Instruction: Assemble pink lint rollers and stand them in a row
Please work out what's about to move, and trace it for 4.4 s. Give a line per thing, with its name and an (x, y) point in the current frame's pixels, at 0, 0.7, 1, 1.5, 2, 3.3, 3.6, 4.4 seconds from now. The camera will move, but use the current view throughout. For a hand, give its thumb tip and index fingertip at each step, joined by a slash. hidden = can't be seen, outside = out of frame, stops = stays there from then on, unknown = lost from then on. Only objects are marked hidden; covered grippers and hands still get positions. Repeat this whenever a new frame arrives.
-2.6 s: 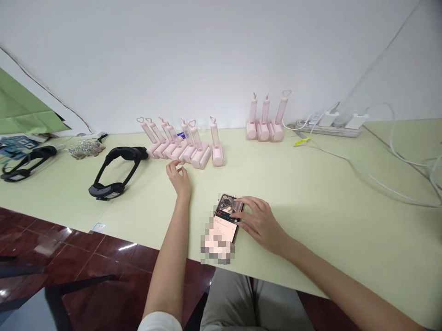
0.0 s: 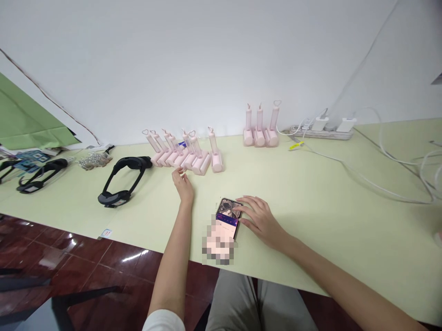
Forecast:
black smartphone: (224, 229) (227, 229) (220, 224) (165, 193) (162, 196) stops
translucent pink roller cover: (218, 164) (218, 164) (218, 164) (218, 164) (219, 162) (263, 179) (244, 173) (219, 178)
white adhesive roll: hidden hidden hidden hidden hidden (263, 179) (268, 175) (257, 190)
pink roller frame: (217, 157) (217, 157) (217, 157) (217, 157) (219, 158) (271, 181) (276, 177) (267, 192)
translucent pink handle sleeve: (213, 143) (213, 143) (213, 143) (213, 143) (215, 145) (292, 183) (297, 180) (288, 190)
pink handle insert with heart loop: (211, 131) (211, 131) (211, 131) (211, 131) (212, 133) (328, 187) (336, 186) (328, 189)
left hand: (185, 177)/(184, 168) (241, 234)/(220, 205) (234, 226)/(219, 202) (177, 191)/(166, 181) (226, 169)/(214, 158) (263, 168)/(263, 167) (243, 163)/(232, 158) (271, 173)/(258, 160)
right hand: (241, 219)/(234, 210) (247, 215)/(239, 207) (249, 215)/(242, 207) (254, 215)/(247, 209) (260, 210)/(253, 203) (288, 183)/(282, 177) (293, 180)/(287, 175) (286, 188)/(276, 182)

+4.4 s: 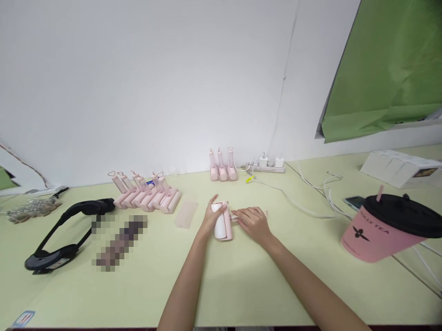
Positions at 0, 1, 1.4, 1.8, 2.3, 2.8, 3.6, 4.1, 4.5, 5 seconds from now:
white adhesive roll: (219, 222) (229, 218) (174, 203) (208, 205) (204, 204) (205, 202) (205, 202) (205, 202) (207, 205) (236, 210)
pink roller frame: (228, 222) (239, 225) (186, 206) (193, 203) (201, 200) (208, 197) (208, 197) (208, 197) (211, 200) (240, 216)
translucent pink handle sleeve: (241, 219) (252, 220) (260, 207) (246, 211) (239, 215) (240, 217) (227, 205) (249, 209) (243, 215) (260, 207)
pink handle insert with heart loop: (265, 214) hidden hidden hidden hidden (250, 217) (259, 204) (273, 202) stops
left hand: (225, 205)/(217, 194) (243, 210)/(235, 204) (183, 191)/(173, 190) (221, 202)/(222, 196) (226, 200)/(222, 189) (235, 216)/(236, 216) (229, 209)/(223, 209) (241, 210)/(239, 201) (214, 209)/(213, 200) (236, 214)/(235, 202)
right hand: (240, 217)/(232, 212) (251, 214)/(252, 214) (266, 203)/(267, 205) (258, 209)/(249, 203) (250, 215)/(245, 212) (246, 214)/(249, 217) (253, 202)/(257, 207) (264, 201)/(262, 199) (242, 212)/(237, 206) (246, 205)/(241, 195)

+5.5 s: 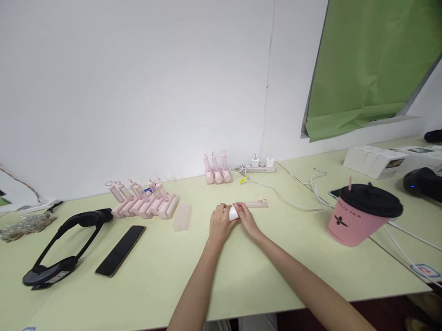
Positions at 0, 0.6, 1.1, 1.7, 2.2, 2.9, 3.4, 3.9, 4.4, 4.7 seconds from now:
white adhesive roll: (232, 213) (229, 213) (215, 209) (212, 206) (224, 203) (233, 211) (235, 214) (238, 213) (240, 205) (242, 199)
pink roller frame: hidden hidden hidden hidden (222, 210) (230, 219) (234, 223) (240, 225) (234, 225) (206, 203)
round pink end cap: hidden hidden hidden hidden (216, 194) (224, 208) hidden hidden hidden (236, 197)
left hand: (238, 217)/(232, 207) (231, 214)/(228, 207) (220, 208)/(215, 201) (217, 203)/(212, 199) (210, 200)/(211, 196) (224, 208)/(224, 210) (230, 210)/(225, 218) (241, 219)/(228, 219) (240, 223)/(229, 227) (217, 209)/(212, 209)
right hand: (236, 205)/(233, 206) (232, 212)/(225, 202) (221, 205)/(209, 197) (215, 198)/(210, 190) (222, 213)/(224, 197) (230, 215)/(229, 206) (237, 206)/(238, 211) (244, 202)/(240, 211) unknown

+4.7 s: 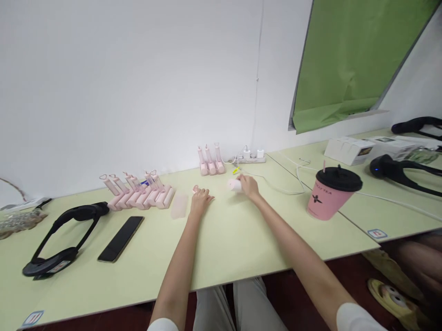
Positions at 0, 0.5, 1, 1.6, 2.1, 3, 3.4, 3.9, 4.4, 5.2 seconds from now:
white adhesive roll: (235, 186) (224, 199) (222, 198) (222, 199) (222, 199) (220, 196) (220, 196) (221, 196) (226, 192) (226, 195)
round pink end cap: (229, 185) (217, 199) (211, 199) (212, 200) (211, 200) (206, 203) stops
left hand: (212, 197)/(207, 197) (224, 205)/(220, 193) (216, 204)/(211, 196) (220, 204)/(220, 194) (219, 203)/(219, 193) (201, 190)/(203, 187) (192, 191)/(196, 189) (221, 198)/(215, 186) (229, 198)/(223, 184) (228, 198)/(225, 187)
right hand: (240, 175)/(237, 183) (231, 194)/(229, 191) (232, 203)/(229, 191) (229, 204)/(228, 194) (230, 204)/(232, 196) (236, 196)/(234, 185) (242, 188)/(236, 186) (235, 198)/(232, 191) (233, 191)/(233, 183) (229, 197)/(226, 186)

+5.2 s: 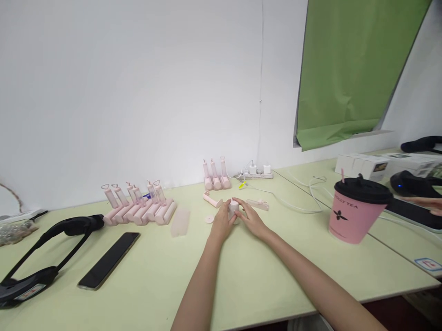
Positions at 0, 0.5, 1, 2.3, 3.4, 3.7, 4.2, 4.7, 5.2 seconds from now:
white adhesive roll: (233, 210) (238, 209) (243, 202) (239, 203) (202, 210) stops
translucent pink handle sleeve: (253, 203) (253, 203) (253, 203) (253, 203) (253, 204) (245, 207) (235, 211) (233, 213) (240, 218)
pink handle insert with heart loop: (264, 204) (264, 204) (264, 204) (264, 204) hidden hidden hidden (244, 211) (248, 215)
round pink end cap: (209, 219) (212, 213) (215, 208) (231, 201) (189, 209) (190, 210) stops
round pink end cap: (234, 204) (244, 200) (254, 198) (249, 205) (213, 210) stops
left hand: (235, 213)/(232, 200) (224, 213)/(222, 198) (220, 212)/(217, 205) (237, 210)/(231, 197) (195, 206)/(190, 208) (206, 205)/(196, 198) (237, 215)/(235, 213) (233, 216)/(232, 215) (240, 223)/(236, 220)
right hand: (237, 210)/(233, 198) (241, 206)/(243, 197) (250, 199)/(253, 200) (246, 201)/(243, 204) (262, 207)/(262, 204) (250, 205)/(249, 201) (253, 202)/(250, 197) (244, 213)/(239, 210) (247, 215)/(248, 218)

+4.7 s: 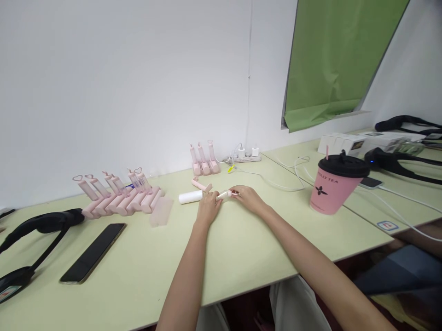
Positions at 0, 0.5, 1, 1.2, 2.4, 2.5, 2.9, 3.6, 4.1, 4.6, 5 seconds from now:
white adhesive roll: (191, 197) (191, 197) (191, 197) (191, 197) (191, 197) (191, 197) (191, 197) (192, 196) (224, 190) (232, 187) (234, 186)
translucent pink handle sleeve: (222, 196) (229, 201) (230, 205) (230, 205) (230, 209) (230, 207) (226, 198) (244, 185) (250, 185) stops
pink handle insert with heart loop: (233, 193) (237, 197) (238, 202) (238, 203) (236, 207) (235, 205) (236, 196) (252, 191) (262, 188) stops
round pink end cap: (180, 199) (180, 199) (180, 199) (180, 199) (180, 199) (180, 199) (180, 199) (180, 198) (213, 190) hidden hidden
round pink end cap: (203, 195) (203, 195) (203, 195) (203, 195) (203, 195) (203, 195) (204, 194) (204, 192) (235, 190) hidden hidden
left hand: (222, 199)/(221, 198) (229, 204)/(226, 202) (228, 209)/(226, 207) (229, 209)/(226, 207) (227, 212)/(227, 212) (227, 211)/(227, 211) (223, 201)/(221, 190) (201, 197)/(187, 192) (220, 196)/(216, 184) (225, 198)/(228, 183) (207, 187)/(209, 180)
right hand: (233, 195)/(228, 192) (236, 197)/(236, 199) (238, 202)/(239, 204) (238, 203)/(239, 203) (238, 206)/(237, 206) (238, 205)/(238, 205) (232, 198)/(231, 195) (249, 187)/(249, 181) (227, 194)/(229, 183) (236, 184)/(234, 178) (236, 183)/(234, 179)

